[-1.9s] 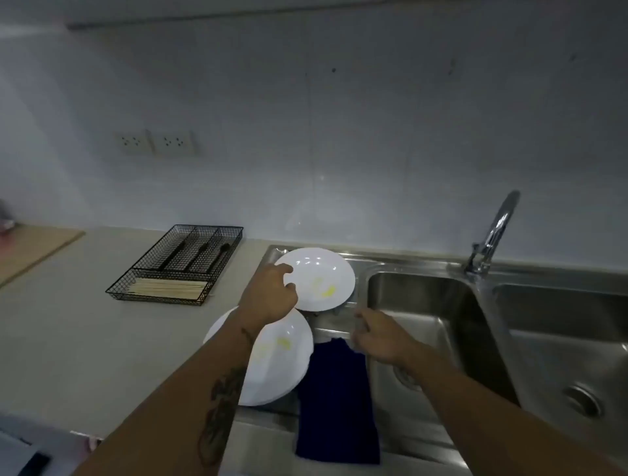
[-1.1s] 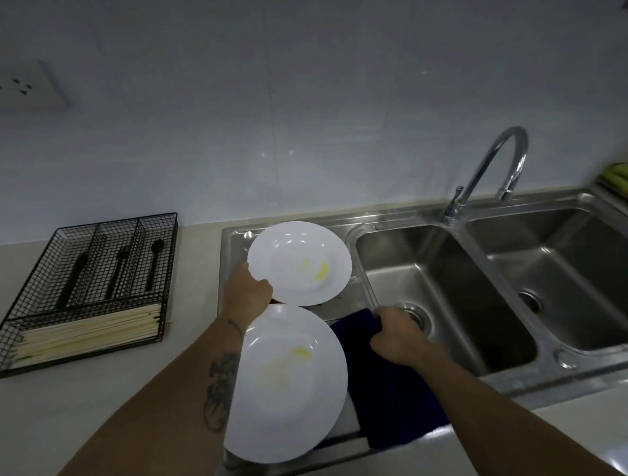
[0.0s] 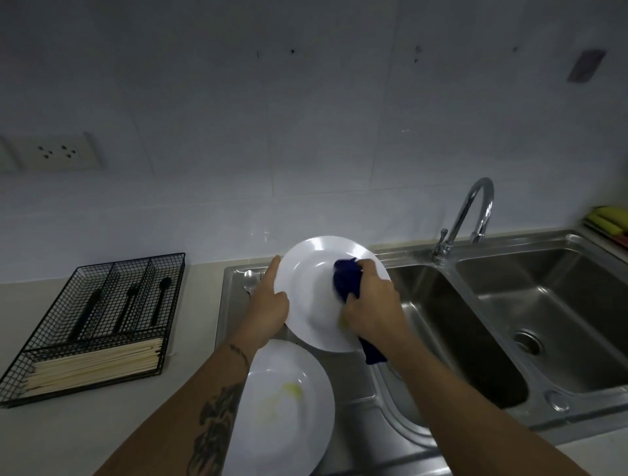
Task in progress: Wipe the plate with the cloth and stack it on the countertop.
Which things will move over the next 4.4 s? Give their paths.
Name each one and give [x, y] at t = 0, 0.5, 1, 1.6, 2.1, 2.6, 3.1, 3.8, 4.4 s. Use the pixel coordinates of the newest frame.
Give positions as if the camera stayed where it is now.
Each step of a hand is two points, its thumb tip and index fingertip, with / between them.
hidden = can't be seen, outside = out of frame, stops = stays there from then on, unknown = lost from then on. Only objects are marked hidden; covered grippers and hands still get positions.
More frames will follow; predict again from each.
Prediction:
white round plate: [332, 293] [343, 303] [350, 303] [360, 309] [344, 319] [341, 315] [336, 349] [323, 322] [354, 342]
dark blue cloth: [351, 290] [343, 309] [322, 306] [350, 254] [376, 285] [352, 274] [382, 313] [374, 319] [352, 295]
left hand: [286, 293]/[295, 258] [285, 302]/[297, 261] [296, 286]/[297, 247] [291, 294]/[302, 252] [279, 295]/[296, 254] [276, 295]/[283, 251] [280, 305]/[297, 256] [266, 306]/[278, 261] [293, 316]/[312, 267]
right hand: [353, 295]/[357, 264] [349, 337]/[346, 303] [340, 341]/[319, 304] [348, 278]/[350, 238] [374, 292]/[394, 254] [346, 263]/[352, 227] [363, 294]/[355, 268] [367, 291]/[378, 277] [339, 287]/[342, 247]

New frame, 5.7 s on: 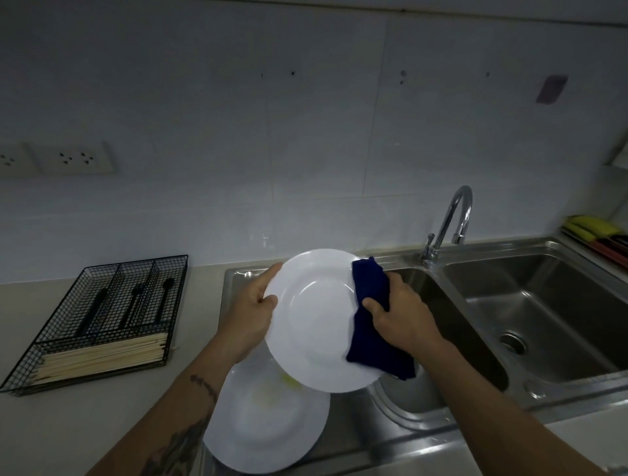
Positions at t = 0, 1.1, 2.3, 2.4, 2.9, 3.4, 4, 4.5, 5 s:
white round plate: [331, 321] [326, 310] [318, 291] [315, 293] [311, 271] [319, 296] [319, 298] [314, 299] [312, 302]
dark blue cloth: [373, 324] [378, 310] [342, 282] [340, 287] [343, 305] [327, 272] [326, 258] [315, 240] [363, 278]
left hand: [273, 300]/[292, 261] [274, 288]/[282, 251] [283, 241]/[262, 238] [289, 246]/[264, 243] [276, 260]/[282, 229] [280, 265]/[291, 234] [278, 262]/[291, 235] [266, 262]/[278, 236] [257, 273]/[266, 246]
right hand: [365, 298]/[381, 278] [370, 287]/[378, 262] [345, 293]/[342, 269] [342, 296]/[339, 272] [350, 284]/[340, 259] [336, 252]/[333, 234] [321, 248]/[333, 222] [313, 240]/[312, 215] [348, 245]/[347, 227]

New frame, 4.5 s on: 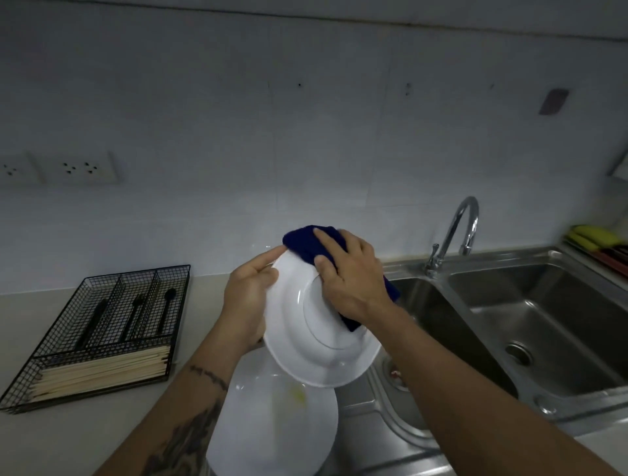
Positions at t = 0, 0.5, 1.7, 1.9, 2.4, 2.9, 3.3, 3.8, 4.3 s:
white round plate: [323, 314] [321, 317] [319, 309] [336, 319] [352, 316] [328, 328] [265, 335] [231, 312] [226, 292]
dark blue cloth: [324, 253] [373, 292] [364, 319] [367, 295] [384, 303] [365, 310] [287, 297] [284, 316] [264, 333]
left hand: [274, 276]/[286, 249] [266, 288]/[273, 259] [262, 294]/[271, 263] [278, 302]/[291, 268] [297, 312]/[303, 279] [267, 319]/[281, 279] [210, 308]/[222, 267] [180, 286]/[180, 260] [180, 297]/[181, 271]
right hand: [322, 254]/[320, 228] [358, 258]/[356, 240] [370, 308]/[376, 277] [374, 280]/[375, 257] [385, 275]/[382, 256] [361, 280]/[359, 251] [285, 277]/[282, 248] [275, 305]/[268, 279] [267, 327]/[243, 301]

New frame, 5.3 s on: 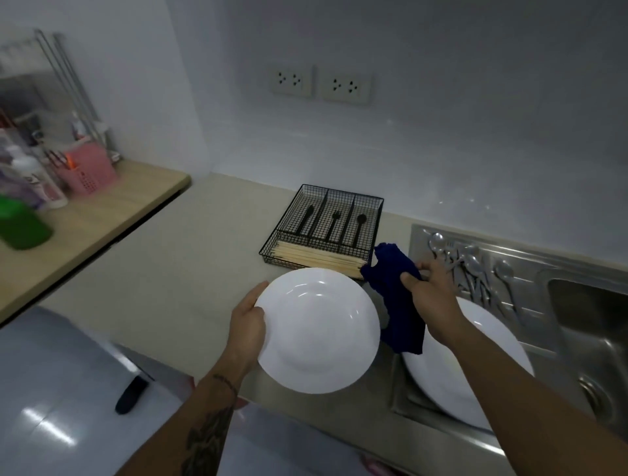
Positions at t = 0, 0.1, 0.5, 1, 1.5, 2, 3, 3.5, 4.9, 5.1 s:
white round plate: [317, 330] [311, 333] [303, 335] [307, 330] stops
white round plate: [467, 363] [467, 363] [467, 363] [467, 363] [465, 360] [465, 360] [479, 327] [520, 296] [561, 330] [559, 316]
dark blue cloth: [397, 297] [396, 300] [411, 304] [472, 313] [548, 354] [570, 374] [539, 342] [546, 296] [575, 259] [562, 245]
left hand: [267, 312]/[281, 291] [262, 314]/[273, 293] [255, 315]/[267, 301] [276, 294]/[277, 274] [418, 328]/[402, 309] [410, 328]/[398, 316] [417, 282]/[427, 269] [450, 252]/[468, 239] [510, 243]/[532, 228] [507, 231]/[528, 214]
right hand: [404, 276]/[409, 267] [406, 278]/[407, 268] [421, 279]/[417, 272] [485, 285]/[473, 279] [552, 324]/[545, 318] [567, 345]/[561, 338] [535, 320]/[545, 301] [559, 314]/[543, 304] [573, 270]/[594, 234] [566, 253]/[583, 217]

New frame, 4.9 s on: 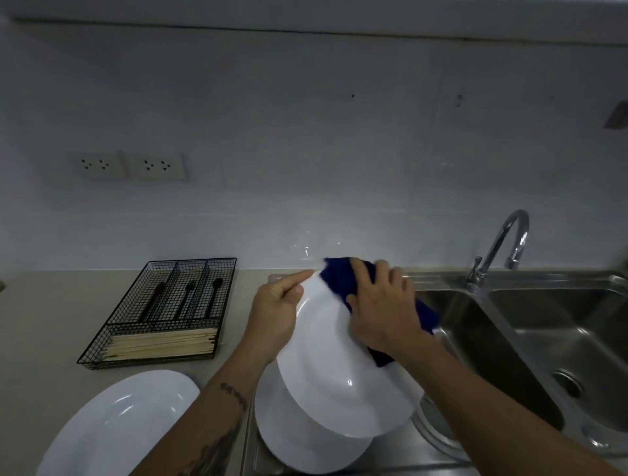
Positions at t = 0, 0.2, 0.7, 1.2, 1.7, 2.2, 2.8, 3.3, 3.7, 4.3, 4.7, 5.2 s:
white round plate: [349, 353] [342, 342] [332, 355] [328, 334] [357, 343] [320, 302] [319, 303] [319, 313] [325, 288] [319, 277] [344, 308] [333, 318]
dark blue cloth: [351, 287] [338, 278] [385, 309] [368, 306] [349, 280] [334, 302] [329, 296] [360, 281] [373, 290] [351, 322] [352, 277] [351, 281]
left hand: [296, 288]/[309, 271] [288, 279]/[298, 261] [287, 291]/[304, 260] [273, 290]/[283, 266] [303, 291]/[315, 268] [263, 276]/[268, 251] [265, 278]/[270, 253] [267, 271]/[274, 248] [280, 271]/[278, 249] [296, 274]/[299, 253] [299, 281]/[306, 245] [286, 283]/[300, 255]
right hand: [351, 296]/[358, 263] [341, 285]/[346, 252] [360, 290]/[351, 276] [369, 299]/[375, 264] [363, 299]/[352, 263] [356, 323]/[335, 300] [349, 327]/[330, 300] [356, 265]/[352, 240] [371, 279]/[373, 255] [367, 328]/[353, 299] [359, 259]/[359, 238] [353, 276]/[352, 246]

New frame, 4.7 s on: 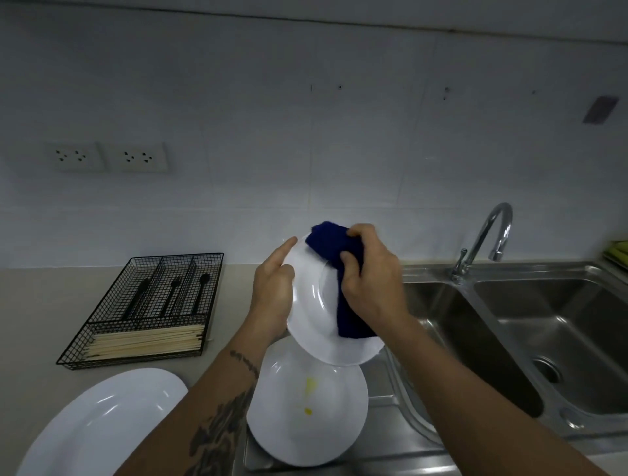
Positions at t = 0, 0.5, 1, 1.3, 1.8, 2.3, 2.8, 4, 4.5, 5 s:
white round plate: [334, 301] [323, 311] [311, 300] [314, 300] [322, 304] [318, 313] [330, 295] [324, 275] stops
dark blue cloth: [341, 270] [340, 274] [356, 282] [357, 282] [315, 257] [335, 273] [323, 258] [386, 257] [364, 242] [382, 256]
left hand: [288, 275]/[295, 239] [275, 277]/[289, 249] [258, 273]/[265, 247] [258, 267]/[261, 243] [267, 266]/[275, 244] [265, 270]/[272, 251] [277, 264]/[276, 242] [278, 237]/[275, 222] [271, 234]/[277, 209] [277, 226]/[284, 201]
right hand: [347, 252]/[348, 231] [342, 270]/[340, 240] [357, 267]/[357, 243] [360, 268]/[363, 242] [319, 282]/[308, 246] [337, 279]/[336, 249] [308, 286]/[306, 250] [383, 237]/[378, 207] [363, 221]/[359, 191] [377, 231]/[365, 202]

